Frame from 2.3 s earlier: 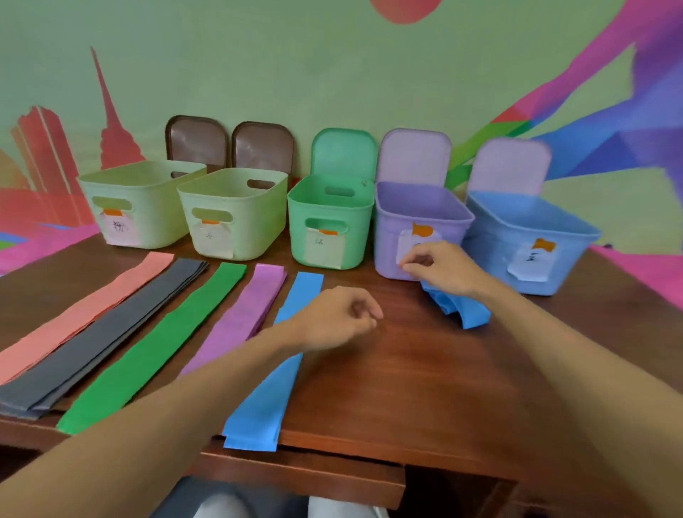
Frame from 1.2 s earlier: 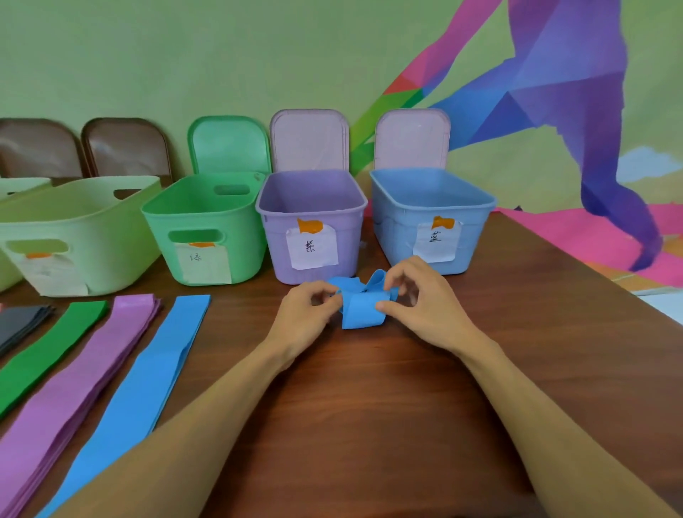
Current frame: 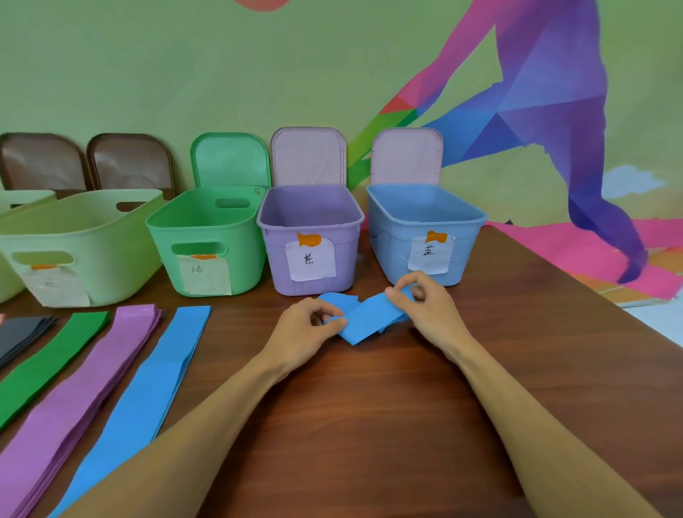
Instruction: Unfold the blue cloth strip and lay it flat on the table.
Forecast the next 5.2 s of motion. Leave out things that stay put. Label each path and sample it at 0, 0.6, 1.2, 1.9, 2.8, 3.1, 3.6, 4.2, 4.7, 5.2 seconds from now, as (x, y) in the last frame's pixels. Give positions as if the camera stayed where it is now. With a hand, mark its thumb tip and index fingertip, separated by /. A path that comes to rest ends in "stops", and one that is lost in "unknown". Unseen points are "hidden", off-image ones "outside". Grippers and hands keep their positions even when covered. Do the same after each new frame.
blue cloth strip: (368, 315) (358, 284) (269, 253) (259, 254) (234, 248) (191, 282) (161, 385) (167, 399) (166, 405) (177, 397)
left hand: (345, 319)/(343, 313) (337, 293)/(332, 292) (291, 233)/(277, 211) (276, 288)/(260, 249) (236, 298)/(250, 310) (147, 325)/(129, 360) (79, 463)/(98, 460) (103, 472)/(112, 423) (104, 468)/(108, 415) (102, 441)/(120, 417)
right hand: (390, 288)/(394, 290) (371, 226)/(373, 224) (264, 98)/(253, 80) (259, 72)/(254, 60) (259, 77)/(258, 83) (280, 125)/(280, 125) (215, 266)/(217, 262) (202, 304)/(201, 304) (202, 307)/(199, 309) (177, 343)/(177, 342)

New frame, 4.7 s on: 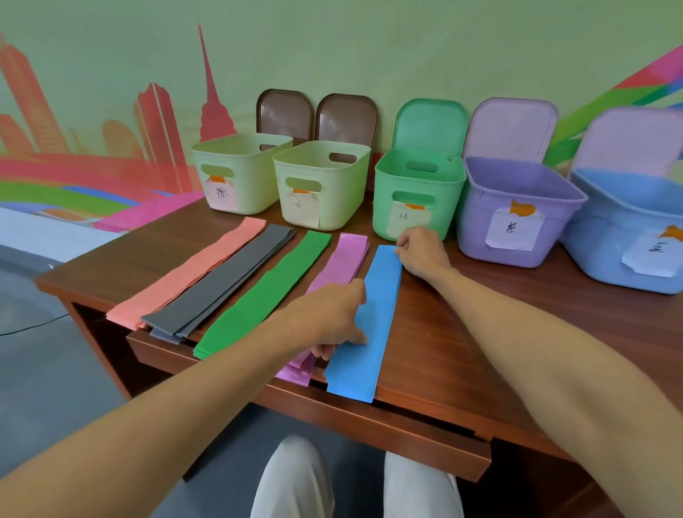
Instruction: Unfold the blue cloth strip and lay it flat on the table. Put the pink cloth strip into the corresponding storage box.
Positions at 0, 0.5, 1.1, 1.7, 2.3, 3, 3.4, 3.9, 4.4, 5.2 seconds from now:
blue cloth strip: (374, 315) (386, 307) stops
pink cloth strip: (192, 269) (192, 269) (192, 269) (192, 269) (192, 269) (192, 269) (192, 269) (201, 260) (189, 241) (147, 171)
pink cloth strip: hidden hidden hidden hidden hidden hidden hidden hidden (235, 248) (178, 195)
left hand: (365, 335)/(362, 303) (377, 315)/(378, 305) (275, 270)/(284, 267) (282, 223)/(290, 222) (167, 123)/(182, 130) (238, 208)/(255, 203) (248, 216)/(255, 218) (229, 202)/(233, 200) (196, 185)/(204, 183) (186, 116)/(186, 124)
right hand: (402, 249)/(398, 250) (408, 268)/(404, 268) (375, 271)/(372, 269) (327, 220)/(326, 220) (255, 138)/(258, 150) (277, 206)/(276, 209) (284, 222)/(286, 226) (258, 209)/(256, 212) (253, 222)/(253, 221) (217, 153)/(215, 152)

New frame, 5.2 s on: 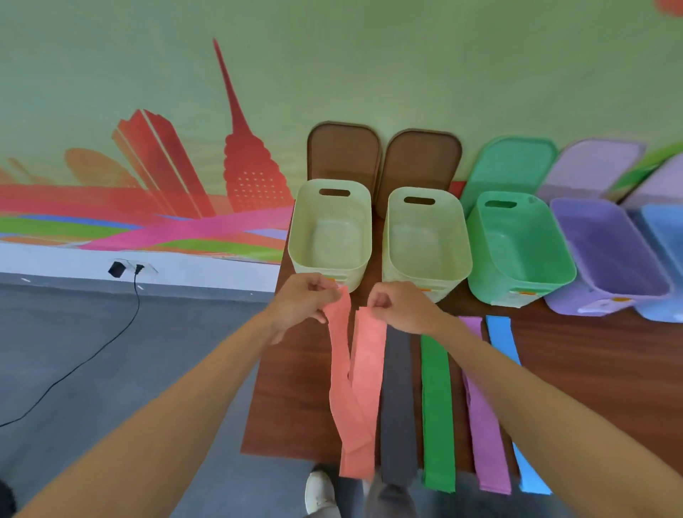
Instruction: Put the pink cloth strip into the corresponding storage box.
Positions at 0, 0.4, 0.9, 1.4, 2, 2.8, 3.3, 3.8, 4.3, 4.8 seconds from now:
pink cloth strip: (340, 374) (351, 291) (338, 161) (325, 228) (332, 250) (321, 259) stops
pink cloth strip: (367, 379) (382, 324) (376, 156) (358, 218) (349, 258) (349, 258) (349, 258) (349, 258) hidden hidden
pink cloth strip: hidden (365, 364) (365, 364) (365, 364) (365, 364) (362, 382) (355, 288) (337, 194) (346, 232) hidden
left hand: (340, 291)/(338, 296) (348, 240)/(348, 240) (326, 69)/(323, 69) (316, 179)/(316, 180) (330, 256)/(337, 257) (336, 349)/(339, 342) (344, 312)/(336, 313) (329, 184)/(322, 184) (317, 213)/(311, 215) (349, 253)/(355, 254)
right hand: (370, 311)/(369, 311) (387, 274)/(389, 278) (397, 77)/(393, 78) (360, 176)/(357, 180) (383, 294)/(379, 300) (372, 309)/(365, 310) (376, 251)/(370, 251) (380, 142)/(378, 131) (356, 193)/(351, 193) (416, 262)/(414, 264)

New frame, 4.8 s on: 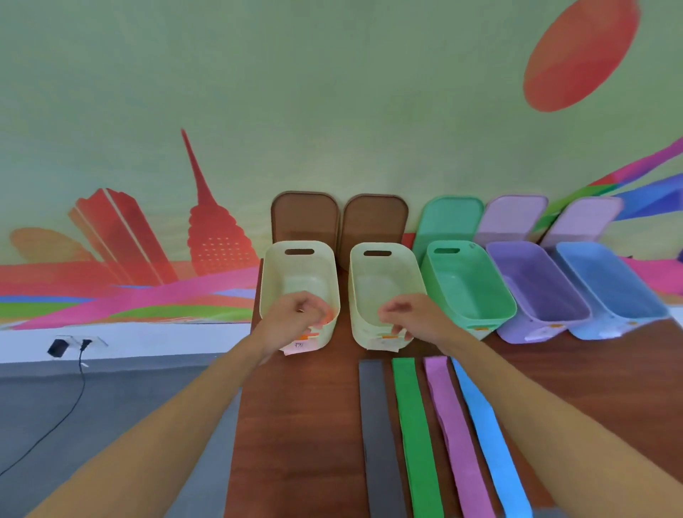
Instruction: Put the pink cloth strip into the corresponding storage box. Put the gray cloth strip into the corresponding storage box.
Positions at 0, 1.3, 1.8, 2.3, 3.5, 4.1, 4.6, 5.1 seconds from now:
gray cloth strip: (379, 440) (379, 440) (382, 441) (386, 442) (377, 448) (416, 359) (410, 257) (376, 299)
gray cloth strip: hidden hidden hidden hidden (386, 428) (441, 365) (438, 249) (404, 296)
left hand: (321, 314)/(326, 314) (371, 382)/(364, 362) (366, 373)/(364, 363) (367, 371)/(371, 371) (369, 385)/(369, 382) (420, 320)/(425, 317) (423, 216)/(425, 212) (383, 274)/(379, 271)
right hand: (382, 316)/(381, 317) (429, 375)/(420, 376) (433, 386)/(425, 387) (400, 367)/(391, 363) (405, 370)/(405, 371) (457, 330)/(465, 336) (469, 195)/(469, 199) (424, 269)/(418, 266)

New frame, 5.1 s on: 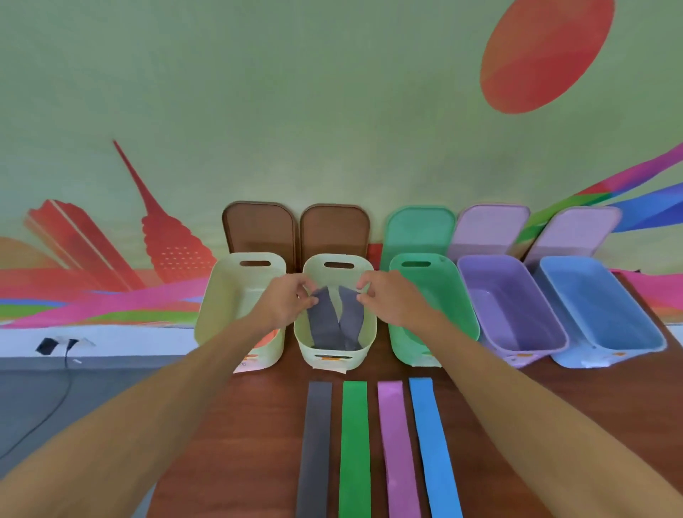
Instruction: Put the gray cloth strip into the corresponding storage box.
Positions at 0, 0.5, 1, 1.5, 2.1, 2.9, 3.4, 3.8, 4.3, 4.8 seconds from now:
gray cloth strip: (315, 459) (315, 459) (315, 459) (314, 476) (308, 480) (295, 446) (308, 295) (325, 300) (322, 332) (322, 332)
gray cloth strip: hidden hidden hidden hidden (326, 431) (339, 427) (362, 302) (346, 288) (353, 323) (353, 323)
left hand: (316, 296)/(314, 293) (307, 380)/(314, 378) (313, 396)/(314, 377) (312, 392)/(313, 388) (285, 398)/(287, 397) (273, 370)/(272, 369) (299, 234)/(303, 234) (322, 264)/(319, 263) (313, 332)/(321, 325) (327, 413)/(336, 411)
right hand: (360, 293)/(357, 288) (356, 375)/(355, 379) (365, 406)/(363, 403) (366, 398)/(360, 387) (320, 399)/(317, 376) (336, 391)/(341, 393) (360, 240)/(364, 243) (353, 250)/(349, 247) (371, 331)/(366, 332) (387, 409)/(384, 415)

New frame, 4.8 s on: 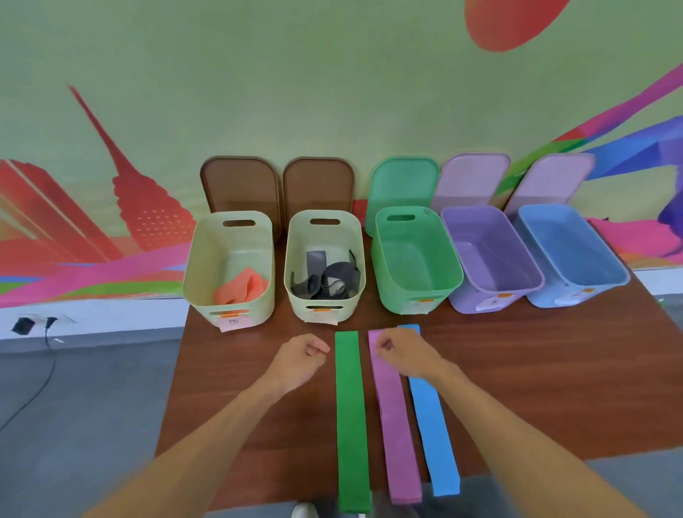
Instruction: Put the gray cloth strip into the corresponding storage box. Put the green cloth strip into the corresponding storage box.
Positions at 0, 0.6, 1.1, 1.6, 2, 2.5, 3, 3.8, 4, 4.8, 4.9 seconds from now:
green cloth strip: (351, 417) (351, 417) (353, 413) (358, 404) (354, 406) (347, 386) (374, 367) (467, 191) (441, 223) (412, 272) (412, 272)
green cloth strip: hidden hidden hidden hidden (351, 364) (354, 378) (384, 387) (477, 197) (453, 227) (432, 275) (432, 275)
left hand: (322, 355)/(330, 353) (345, 350)/(348, 329) (349, 340)/(350, 337) (342, 334)/(342, 333) (328, 340)/(329, 337) (327, 328)/(325, 329) (381, 299)/(379, 298) (468, 148)/(467, 145) (442, 191)/(435, 190) (360, 328)/(369, 325) (352, 347)/(361, 343)
right hand: (379, 348)/(376, 355) (397, 334)/(392, 337) (399, 339)/(392, 340) (368, 332)/(360, 331) (351, 338)/(352, 331) (355, 334)/(355, 334) (394, 327)/(395, 333) (495, 158)/(497, 160) (470, 198)/(468, 196) (407, 303)/(403, 306) (399, 317)/(395, 320)

